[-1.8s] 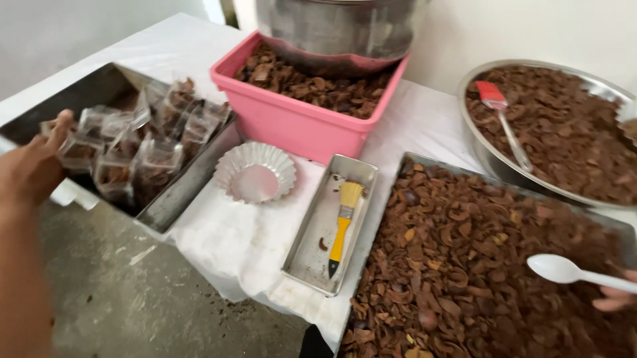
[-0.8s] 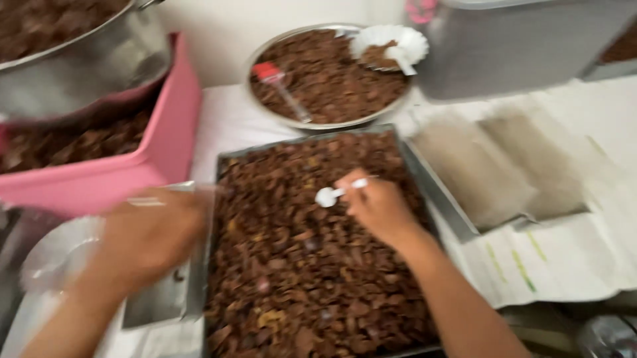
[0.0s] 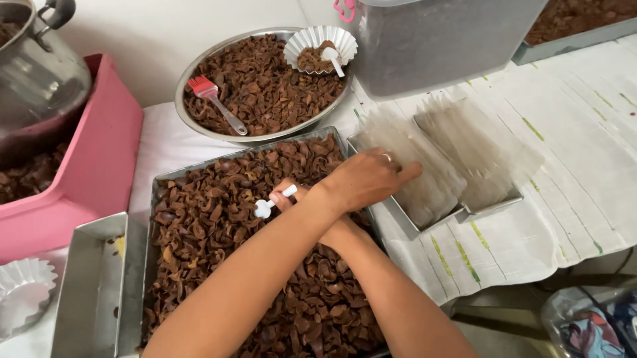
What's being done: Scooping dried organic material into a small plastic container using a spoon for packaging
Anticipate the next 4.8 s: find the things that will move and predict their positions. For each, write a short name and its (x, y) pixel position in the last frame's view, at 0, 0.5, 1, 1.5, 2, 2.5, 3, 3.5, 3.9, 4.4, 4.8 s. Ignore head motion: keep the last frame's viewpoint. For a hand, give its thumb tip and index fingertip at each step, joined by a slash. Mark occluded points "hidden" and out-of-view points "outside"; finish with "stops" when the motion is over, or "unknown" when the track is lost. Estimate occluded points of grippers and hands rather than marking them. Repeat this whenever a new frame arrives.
white plastic spoon: (276, 201) (294, 185) (295, 187) (303, 195) (303, 202) (303, 212) (303, 206) (310, 202) (306, 175) (308, 180) (323, 181)
small clear plastic pouch: hidden (250, 159) (253, 187) (258, 203) (272, 212) (271, 223) (271, 220) (266, 219) (236, 224) (239, 211) (221, 204)
left hand: (388, 171)/(410, 166) (212, 171)/(198, 159) (215, 208)/(190, 157) (288, 239)/(254, 173) (297, 244)/(282, 197) (299, 259)/(291, 195) (306, 269)/(279, 184) (275, 254)/(270, 189) (256, 244)/(233, 177) (253, 228)/(232, 171) (238, 223)/(208, 163)
right hand: (317, 196)/(315, 187) (293, 196)/(288, 183) (287, 188)/(290, 194) (295, 188)/(300, 203) (284, 212)/(287, 213) (287, 232)/(291, 225) (290, 207)/(291, 212) (296, 201)/(298, 210) (320, 165)/(308, 167) (320, 166)/(316, 173) (327, 166)/(329, 179)

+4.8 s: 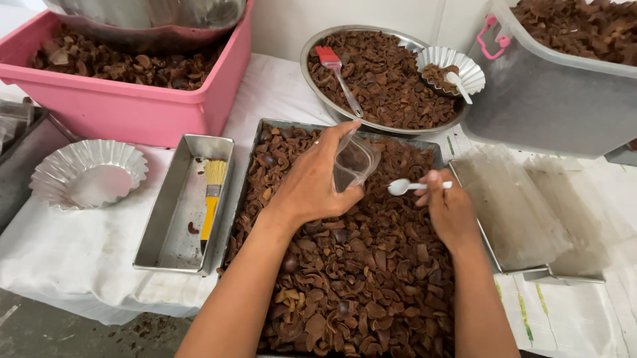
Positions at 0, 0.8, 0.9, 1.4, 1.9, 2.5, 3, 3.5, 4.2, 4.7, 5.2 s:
white plastic spoon: (419, 186) (395, 192) (395, 192) (388, 186) (434, 161) (450, 158) (405, 180) (377, 191) (424, 165) (435, 143) (427, 183)
small clear plastic pouch: (351, 167) (343, 167) (343, 166) (334, 162) (351, 176) (352, 170) (345, 165) (338, 162) (345, 170) (357, 175) (348, 171)
left hand: (360, 190)/(356, 126) (353, 186)/(348, 130) (352, 187)/(347, 130) (348, 188)/(343, 130) (375, 213)/(357, 139) (374, 188)/(360, 140) (362, 188)/(348, 140) (356, 181)/(341, 131) (373, 194)/(352, 138) (386, 207)/(363, 137) (371, 187)/(351, 142)
right hand: (435, 173)/(422, 186) (419, 181)/(401, 184) (417, 182)/(400, 185) (427, 176)/(405, 178) (498, 144)/(461, 153) (505, 166)/(469, 161) (431, 161)/(411, 173) (407, 172)/(386, 182) (480, 145)/(446, 156) (477, 127)/(443, 140) (447, 170)/(431, 179)

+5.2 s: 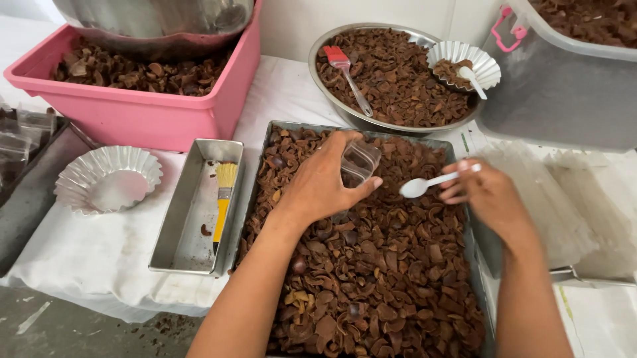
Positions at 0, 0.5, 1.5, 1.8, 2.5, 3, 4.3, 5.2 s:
white plastic spoon: (439, 180) (394, 193) (434, 138) (416, 155) (423, 185) (388, 203) (432, 144) (414, 168)
small clear plastic pouch: (356, 169) (353, 167) (362, 176) (361, 178) (347, 163) (347, 163) (373, 177) (371, 188)
left hand: (380, 185)/(359, 139) (377, 185)/(359, 136) (394, 208)/(367, 144) (393, 207)/(368, 144) (376, 179)/(349, 130) (369, 172)/(345, 128) (403, 205)/(374, 139) (391, 209)/(383, 152)
right hand: (460, 166)/(443, 176) (427, 176)/(406, 183) (490, 106)/(455, 127) (450, 154)/(422, 157) (443, 162)/(426, 176) (413, 178)/(392, 193) (478, 110)/(445, 135) (445, 147)/(419, 167)

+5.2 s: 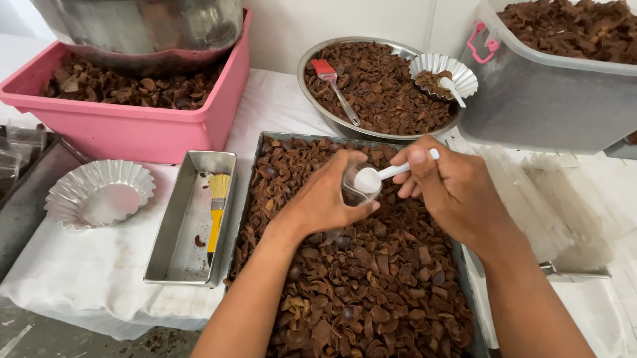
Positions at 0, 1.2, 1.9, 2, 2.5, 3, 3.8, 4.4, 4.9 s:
white plastic spoon: (394, 170) (379, 201) (381, 198) (380, 196) (435, 152) (409, 139) (405, 207) (383, 215) (380, 208)
small clear plastic pouch: (356, 191) (341, 171) (339, 172) (339, 171) (346, 177) (346, 176) (343, 171) stops
left hand: (376, 210)/(366, 157) (361, 186)/(341, 131) (365, 187)/(342, 132) (365, 189)/(343, 134) (373, 200)/(353, 144) (373, 198)/(354, 139) (370, 186)/(348, 131) stops
right hand: (421, 150)/(399, 169) (402, 180)/(383, 192) (410, 177)/(389, 187) (414, 175)/(392, 185) (488, 124)/(455, 141) (439, 116)/(412, 139) (425, 171)/(410, 194) (403, 185)/(386, 203) (407, 181)/(386, 195)

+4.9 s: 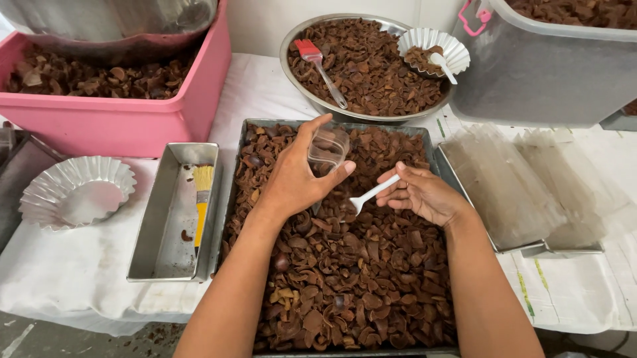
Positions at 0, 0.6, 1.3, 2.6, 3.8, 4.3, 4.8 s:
white plastic spoon: (371, 193) (421, 145) (390, 143) (373, 189) (413, 129) (398, 146) (426, 151)
small clear plastic pouch: (325, 158) (335, 169) (341, 169) (330, 164) (336, 161) stops
left hand: (355, 170)/(330, 118) (363, 189)/(346, 133) (370, 192)/(346, 145) (358, 179)/(334, 137) (366, 184)/(342, 126) (364, 183)/(342, 130) (364, 180)/(340, 131)
right hand: (398, 164)/(377, 180) (472, 111)/(437, 132) (426, 130)/(399, 142) (400, 164)/(378, 180) (455, 117)/(420, 127) (436, 146)/(400, 145) (490, 155)/(449, 149)

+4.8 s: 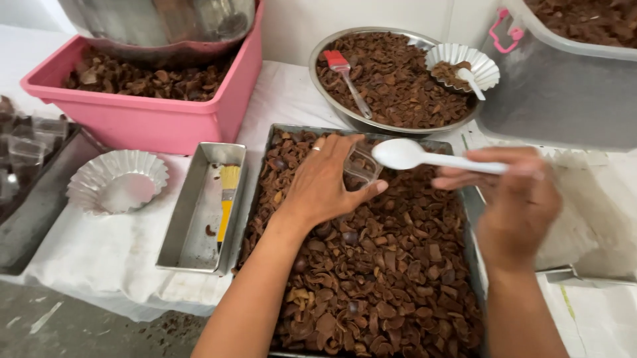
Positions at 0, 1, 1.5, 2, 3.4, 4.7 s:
white plastic spoon: (448, 161) (455, 203) (456, 212) (423, 211) (418, 184) (434, 194)
small clear plastic pouch: (359, 171) outside outside hidden hidden hidden
small clear plastic pouch: hidden hidden hidden hidden (459, 94) (391, 147)
left hand: (384, 186)/(363, 138) outside outside (187, 105)/(181, 108) (420, 116)/(423, 122) (370, 178)/(377, 186)

